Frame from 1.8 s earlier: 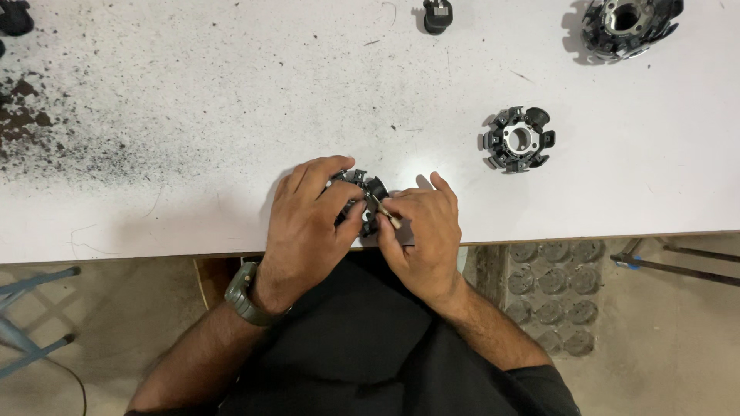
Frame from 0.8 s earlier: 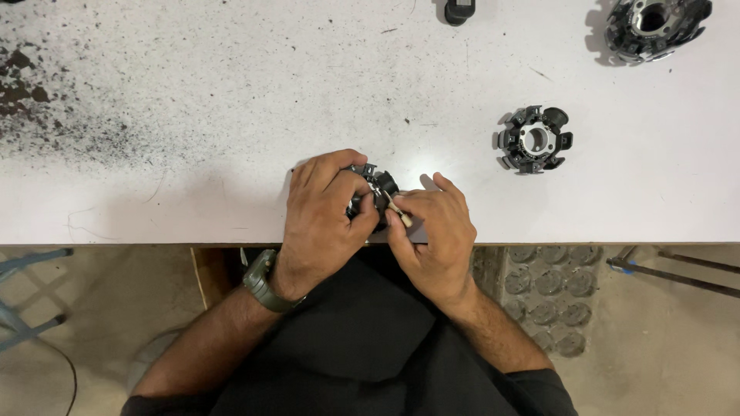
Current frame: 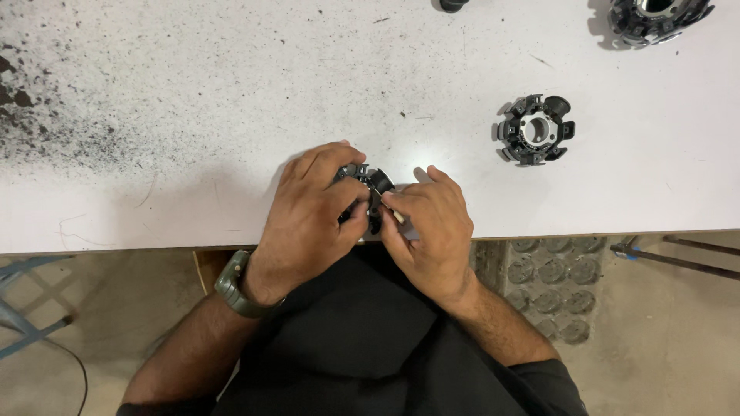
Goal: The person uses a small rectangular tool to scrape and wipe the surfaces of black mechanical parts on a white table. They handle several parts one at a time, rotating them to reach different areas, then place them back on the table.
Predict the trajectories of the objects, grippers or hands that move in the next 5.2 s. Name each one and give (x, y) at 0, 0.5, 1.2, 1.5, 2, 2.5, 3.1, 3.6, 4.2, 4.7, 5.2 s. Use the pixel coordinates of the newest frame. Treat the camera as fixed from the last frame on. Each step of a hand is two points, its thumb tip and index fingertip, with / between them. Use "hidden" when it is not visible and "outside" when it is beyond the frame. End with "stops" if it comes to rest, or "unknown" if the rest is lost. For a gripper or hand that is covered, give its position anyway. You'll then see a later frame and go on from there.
small rectangular scraper tool: (392, 209) (398, 210) (386, 209) (392, 207) (401, 203) (401, 201) (390, 210) (385, 207) (387, 207) (482, 175) (643, 96)
black stator ring with metal hub: (363, 198) (365, 195) (361, 195) (355, 197) (366, 198) (363, 200) (369, 202) (368, 204) (368, 204) (457, 162) (620, 93)
black stator ring with metal hub: (535, 129) (535, 129) (535, 129) (535, 129) (535, 129) (535, 129) (535, 129) (535, 129) (535, 129) (535, 129) (688, 76)
left hand: (362, 206)/(360, 198) (362, 197)/(353, 196) (362, 196)/(353, 196) (350, 185)/(336, 182) (356, 192)/(348, 177) (349, 189)/(350, 181) (356, 194)/(352, 182) (349, 205)/(342, 199) (354, 208)/(347, 201) (333, 198)/(317, 169) (131, 154)/(92, 137)
right hand: (384, 210)/(388, 197) (386, 210)/(398, 201) (380, 209)/(384, 201) (386, 207)/(391, 198) (390, 199)/(399, 191) (389, 201)/(399, 190) (382, 212)/(390, 204) (379, 210)/(386, 203) (378, 209)/(381, 203) (465, 168)/(469, 161) (623, 102)/(637, 99)

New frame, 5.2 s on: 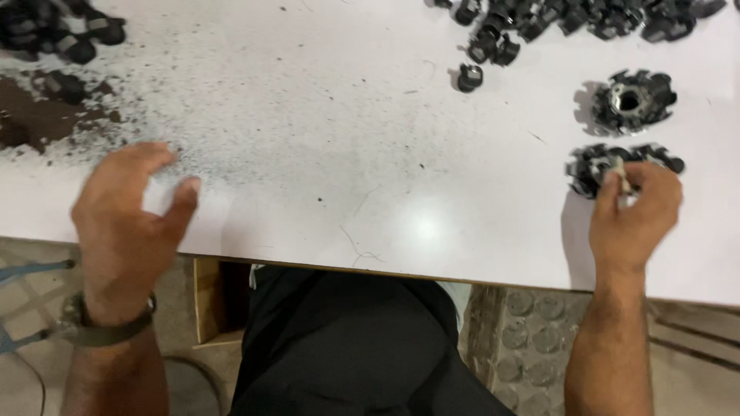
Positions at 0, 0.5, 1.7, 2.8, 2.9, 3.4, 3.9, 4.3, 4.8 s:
small rectangular scraper tool: (621, 177) (339, 262) (320, 272) (408, 243) stops
black stator ring with metal hub: (601, 172) (632, 169) stops
black stator ring with metal hub: (656, 165) (684, 173) stops
black stator ring with metal hub: hidden hidden (281, 145) (379, 225) stops
black stator ring with metal hub: hidden hidden (281, 153) (265, 139) stops
black stator ring with metal hub: hidden hidden (285, 160) (269, 149) stops
right hand: (605, 180)/(616, 179) (334, 272)/(329, 257) (328, 282)/(323, 271) (400, 243)/(409, 233) (398, 242)/(407, 234) (398, 240)/(404, 230) (399, 242)/(406, 233) stops

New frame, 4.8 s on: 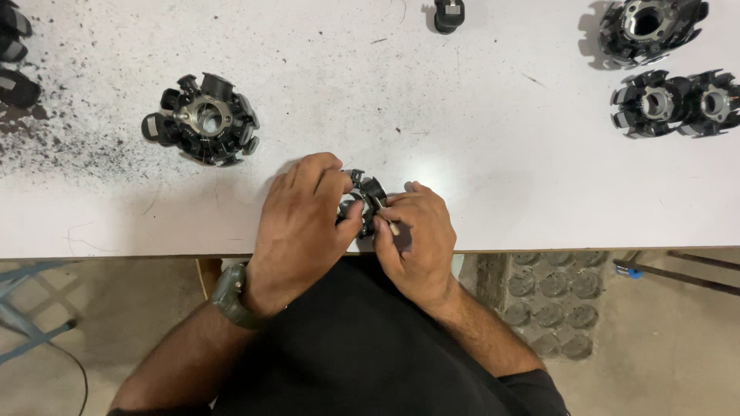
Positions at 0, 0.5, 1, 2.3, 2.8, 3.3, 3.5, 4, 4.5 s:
small rectangular scraper tool: (388, 220) (389, 217) (385, 220) (380, 225) (384, 217) (517, 153) (425, 197) (384, 223) (383, 223)
black stator ring with metal hub: (353, 205) (353, 206) (355, 210) (358, 213) (358, 212) (500, 121) stops
black stator ring with metal hub: (209, 118) (209, 118) (209, 118) (209, 118) (209, 118) (272, 155) (345, 210) (351, 208) (351, 207)
left hand: (357, 205)/(344, 187) (349, 197)/(347, 182) (353, 206)/(354, 190) (347, 217)/(345, 203) (334, 218)/(326, 199) (311, 184)/(261, 76) (365, 239)/(371, 148) (350, 212)/(342, 197) (353, 211)/(347, 198)
right hand: (379, 217)/(385, 211) (376, 213)/(384, 208) (375, 220)/(382, 212) (372, 222)/(378, 218) (381, 214)/(383, 207) (497, 157)/(516, 152) (424, 206)/(440, 196) (376, 224)/(383, 215) (374, 223)/(380, 212)

